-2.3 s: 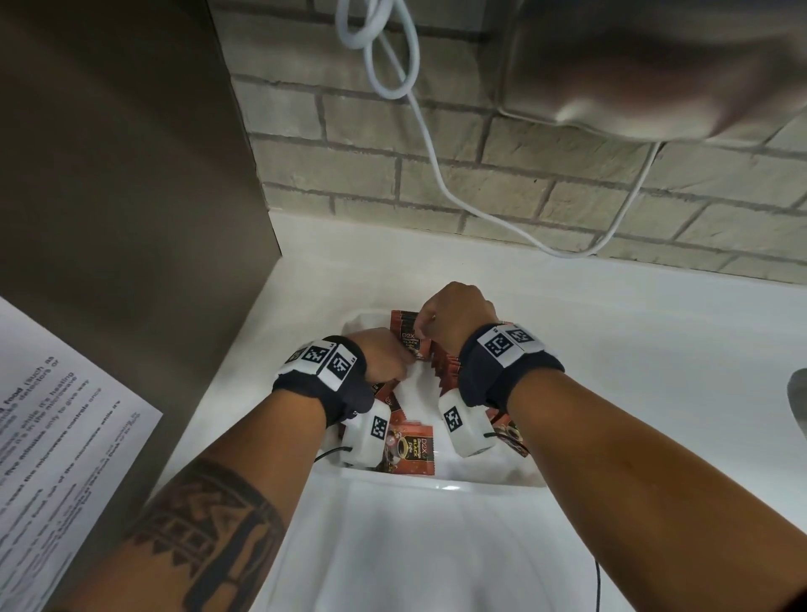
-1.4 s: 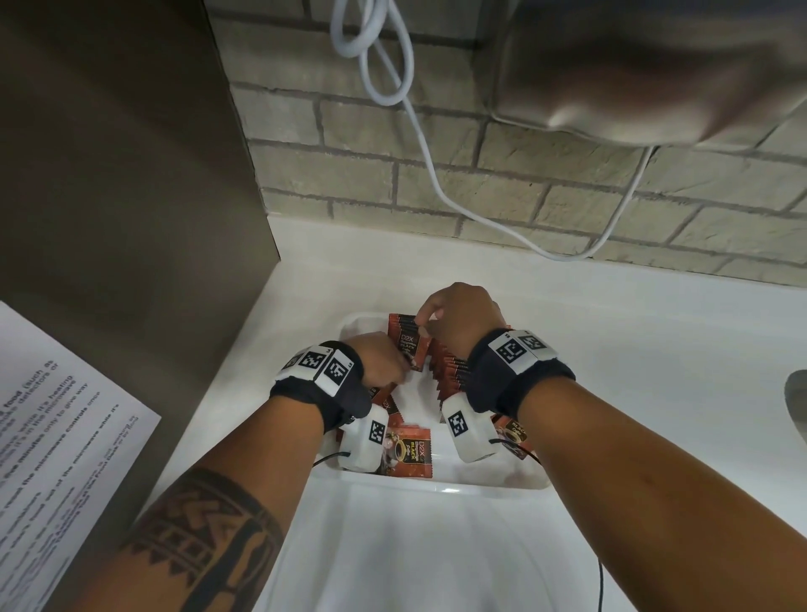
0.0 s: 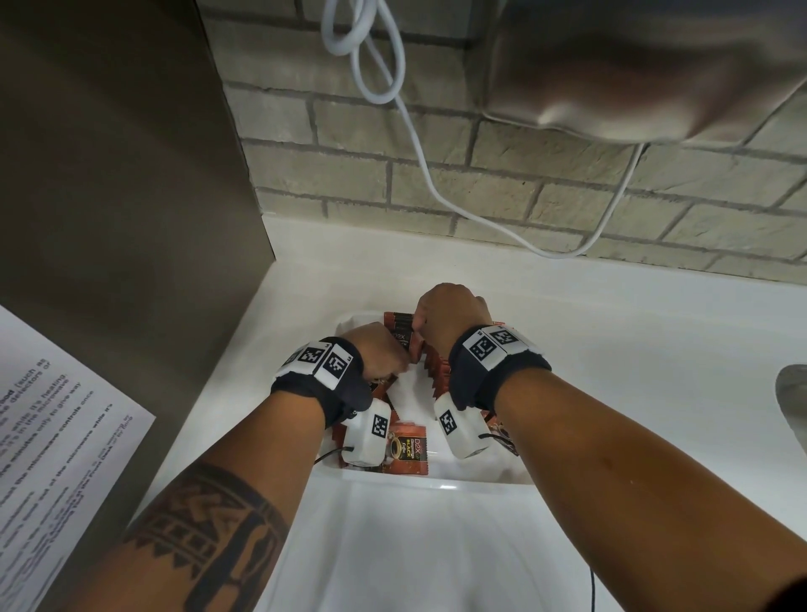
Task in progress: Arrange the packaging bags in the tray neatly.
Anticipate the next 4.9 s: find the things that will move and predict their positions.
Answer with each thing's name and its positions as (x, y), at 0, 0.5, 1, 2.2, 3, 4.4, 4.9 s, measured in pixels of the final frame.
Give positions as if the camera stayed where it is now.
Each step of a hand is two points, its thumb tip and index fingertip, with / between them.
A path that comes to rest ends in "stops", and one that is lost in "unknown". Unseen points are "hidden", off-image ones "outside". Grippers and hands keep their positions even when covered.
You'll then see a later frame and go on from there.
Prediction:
bunch of orange coffee sachets: (383, 396) (383, 396) (385, 404) (360, 396) (310, 367) (482, 373) (443, 345)
orange sachet with coffee cup picture: (402, 449) (402, 449) (383, 447) (371, 447) (361, 450) hidden (441, 543)
left hand: (403, 362)/(401, 362) (390, 360)/(384, 365) (372, 389)/(364, 373) (337, 389)/(333, 379) (306, 344)/(292, 340) (474, 395)/(471, 350) (423, 337)/(413, 307)
right hand: (430, 317)/(420, 324) (434, 314)/(422, 322) (395, 461)/(399, 437) (388, 455)/(390, 444) (381, 446)/(373, 421) (459, 342)/(459, 324) (451, 368)/(460, 327)

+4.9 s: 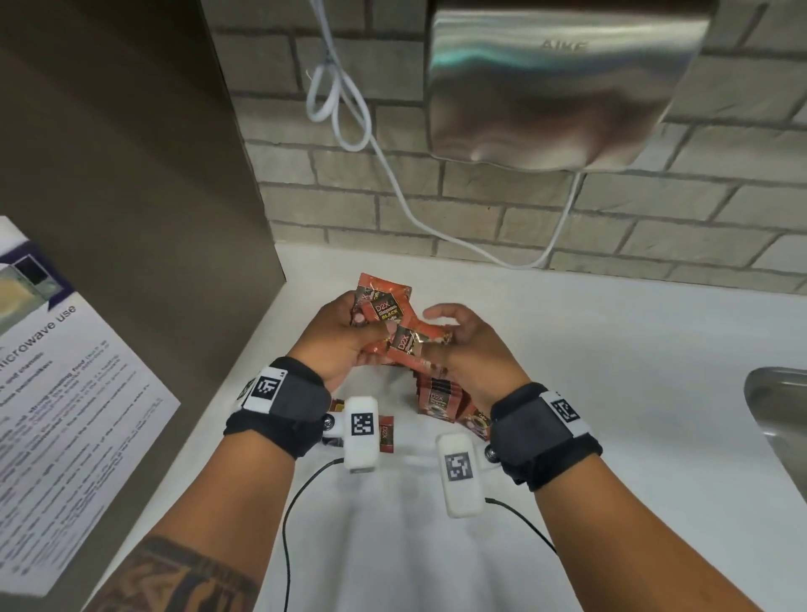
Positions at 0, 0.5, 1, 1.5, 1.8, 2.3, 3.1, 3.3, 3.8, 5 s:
bunch of orange coffee sachets: (393, 322) (374, 307) (388, 318) (374, 306) (378, 312) (370, 299) (373, 307) (379, 305) (397, 310) (386, 341)
left hand: (394, 329)/(389, 307) (385, 318)/(381, 301) (403, 343)/(399, 309) (378, 316)/(379, 295) (389, 339)/(387, 301) (370, 307)/(374, 287) (369, 313)/(377, 296) (379, 312)/(388, 298) (391, 325)/(393, 314) (376, 356)/(416, 299)
right hand: (416, 353)/(424, 320) (448, 345)/(435, 317) (390, 331)/(407, 322) (389, 335)/(403, 321) (409, 320)/(426, 302) (413, 314)/(417, 297) (425, 313)/(426, 290) (390, 324)/(404, 301) (405, 315)/(407, 297) (374, 326)/(371, 320)

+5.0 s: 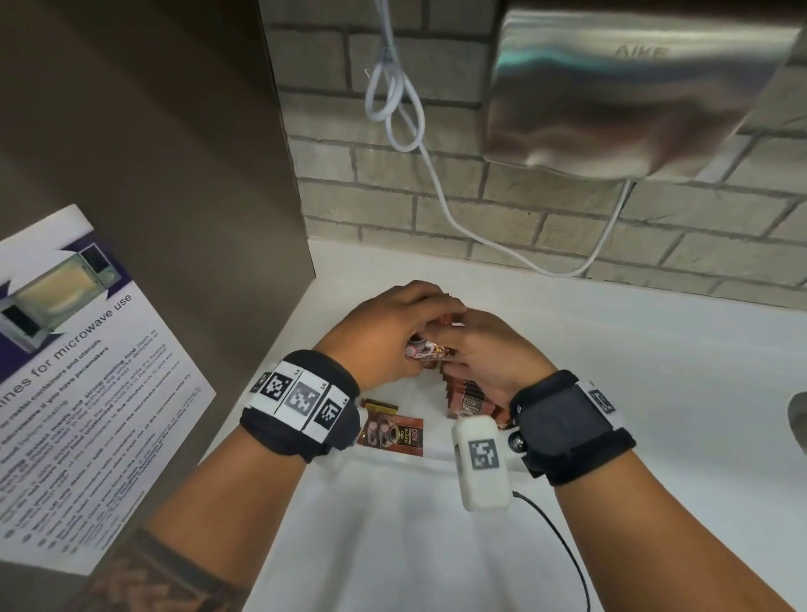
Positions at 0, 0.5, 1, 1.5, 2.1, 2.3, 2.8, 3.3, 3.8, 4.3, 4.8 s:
bunch of orange coffee sachets: (429, 346) (429, 296) (431, 318) (402, 309) (373, 380) (389, 395) (401, 391) (404, 392) (398, 386) (393, 336) (377, 379)
orange coffee sachet: hidden hidden (436, 320) (428, 309) (423, 327) (420, 343) (417, 347) (420, 349) (420, 347) hidden hidden
orange coffee sachet: hidden hidden hidden hidden hidden hidden hidden hidden hidden (412, 327) (425, 343)
left hand: (418, 360)/(461, 305) (459, 275)/(473, 260) (460, 353)/(458, 314) (442, 343)/(450, 303) (405, 384)/(392, 391) (424, 387)/(409, 397) (431, 385)/(415, 394) (435, 386)/(417, 394) (420, 386)/(420, 385) (421, 355)/(426, 339) (407, 385)/(397, 391)
right hand: (419, 330)/(415, 324) (432, 303)/(427, 282) (443, 301)/(445, 293) (441, 299)/(440, 291) (433, 312)/(430, 311) (434, 331)/(428, 336) (430, 340)/(429, 344) (436, 335)/(429, 337) (437, 322)/(433, 324) (429, 319)/(428, 317) (444, 323)/(436, 329)

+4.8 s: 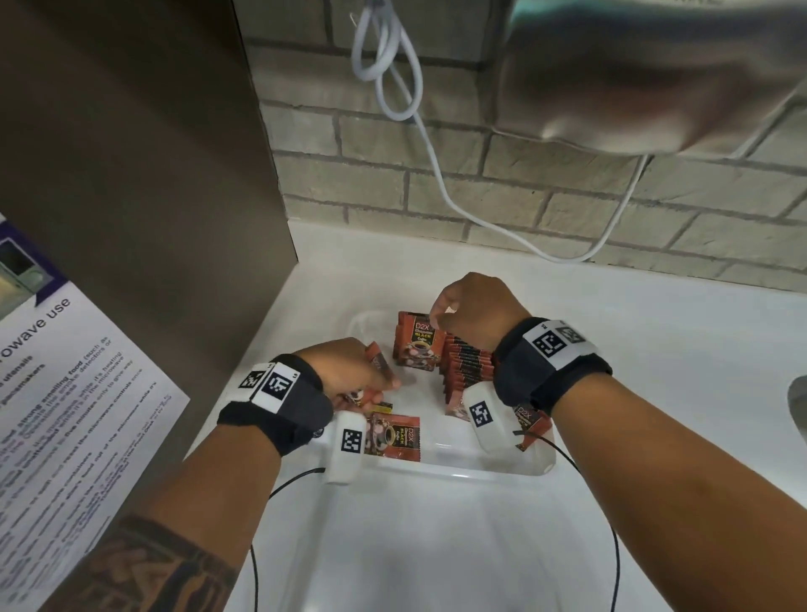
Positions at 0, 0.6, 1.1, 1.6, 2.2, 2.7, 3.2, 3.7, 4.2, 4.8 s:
bunch of orange coffee sachets: (369, 379) (398, 394) (398, 391) (397, 394) (389, 332) (370, 360) (389, 396) (395, 392) (396, 394) (390, 389)
orange coffee sachet: hidden hidden hidden hidden (408, 321) (418, 325) (415, 344) (416, 347) stops
left hand: (403, 385)/(392, 391) (427, 382)/(413, 397) (430, 379)/(419, 386) (431, 384)/(420, 389) (417, 356)/(425, 340) (389, 377)/(394, 373) (404, 394)/(399, 399) (411, 389)/(405, 394) (415, 392)/(408, 398) (412, 387)/(407, 385)
right hand: (442, 316)/(434, 323) (433, 334)/(431, 335) (433, 333)/(432, 333) (442, 328)/(436, 331) (418, 315)/(422, 312) (431, 302)/(430, 306) (433, 331)/(429, 336) (433, 335)/(432, 340) (433, 336)/(426, 337) (438, 328)/(429, 334)

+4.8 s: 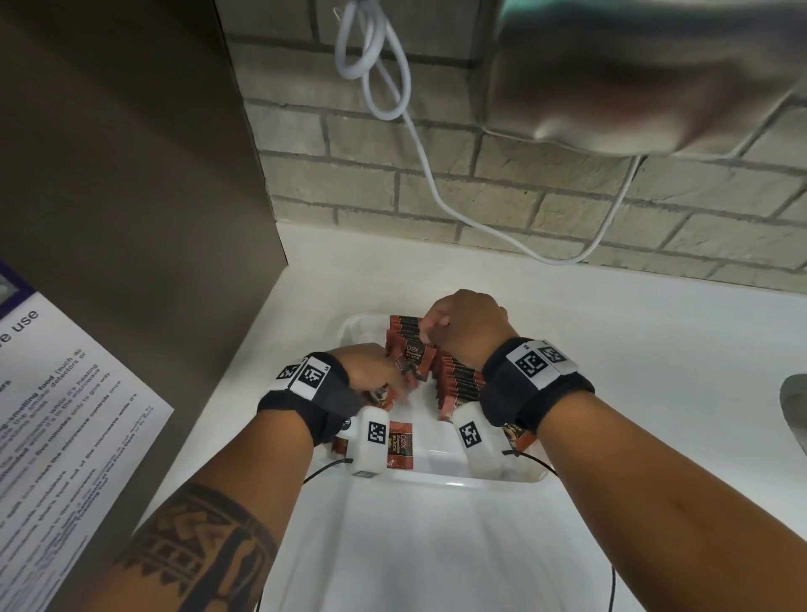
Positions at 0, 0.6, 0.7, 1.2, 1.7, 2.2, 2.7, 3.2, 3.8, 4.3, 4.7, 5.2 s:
bunch of orange coffee sachets: (382, 395) (379, 339) (377, 340) (363, 416) (379, 409) (393, 403) (392, 405) (388, 354) (383, 352) (384, 417) (390, 409) (392, 408)
orange coffee sachet: hidden (402, 330) (401, 332) (412, 352) (410, 355) (411, 357) (411, 356) hidden hidden hidden hidden hidden
orange coffee sachet: hidden hidden hidden hidden hidden hidden hidden (395, 349) (410, 348) (413, 357) stops
left hand: (404, 392)/(399, 390) (413, 362)/(419, 341) (415, 362)/(417, 343) (405, 392)/(383, 405) (418, 397)/(399, 403) (423, 392)/(402, 402) (421, 394)/(402, 405) (405, 385)/(425, 361) (419, 387)/(424, 351) (412, 410)/(398, 415) (420, 402)/(404, 411) (424, 400)/(408, 411)
right hand: (430, 332)/(421, 338) (411, 313)/(412, 315) (409, 314)/(410, 314) (428, 337)/(419, 345) (426, 336)/(423, 342) (428, 338)/(424, 340) (428, 342)/(418, 344) (414, 335)/(414, 336) (426, 325)/(421, 329) (430, 346)/(419, 355) (427, 348)/(423, 356) (429, 353)/(419, 361)

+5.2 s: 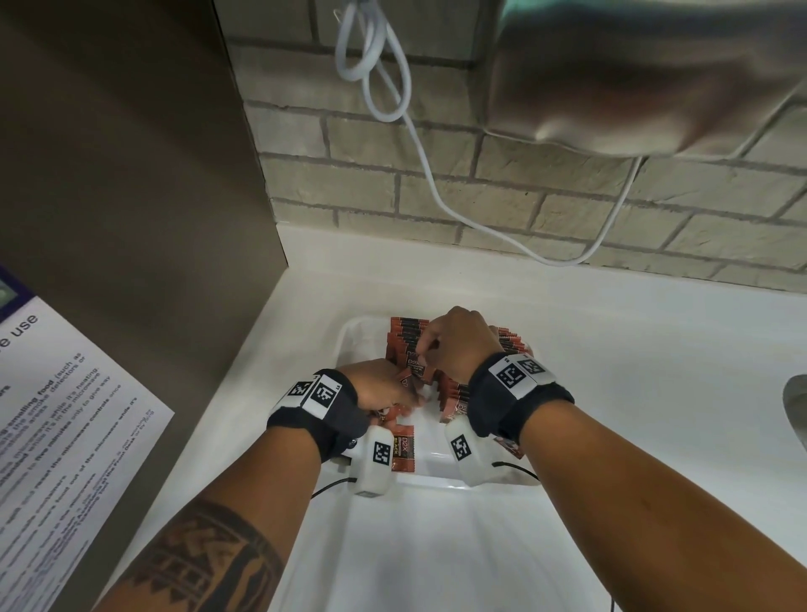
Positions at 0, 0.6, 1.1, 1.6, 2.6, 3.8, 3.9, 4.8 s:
bunch of orange coffee sachets: (393, 411) (391, 409) (381, 405) (405, 356) (414, 366) stops
left hand: (425, 403)/(409, 413) (429, 395)/(415, 404) (396, 408)/(408, 401) (413, 393)/(415, 370) (412, 401)/(415, 392) (386, 407)/(378, 393) (379, 427)/(372, 402) (365, 428)/(363, 412)
right hand: (430, 355)/(420, 363) (431, 357)/(422, 357) (425, 342)/(422, 345) (410, 340)/(416, 339) (424, 343)/(423, 353) (441, 334)/(424, 342) (434, 360)/(418, 370) (422, 459)/(425, 447)

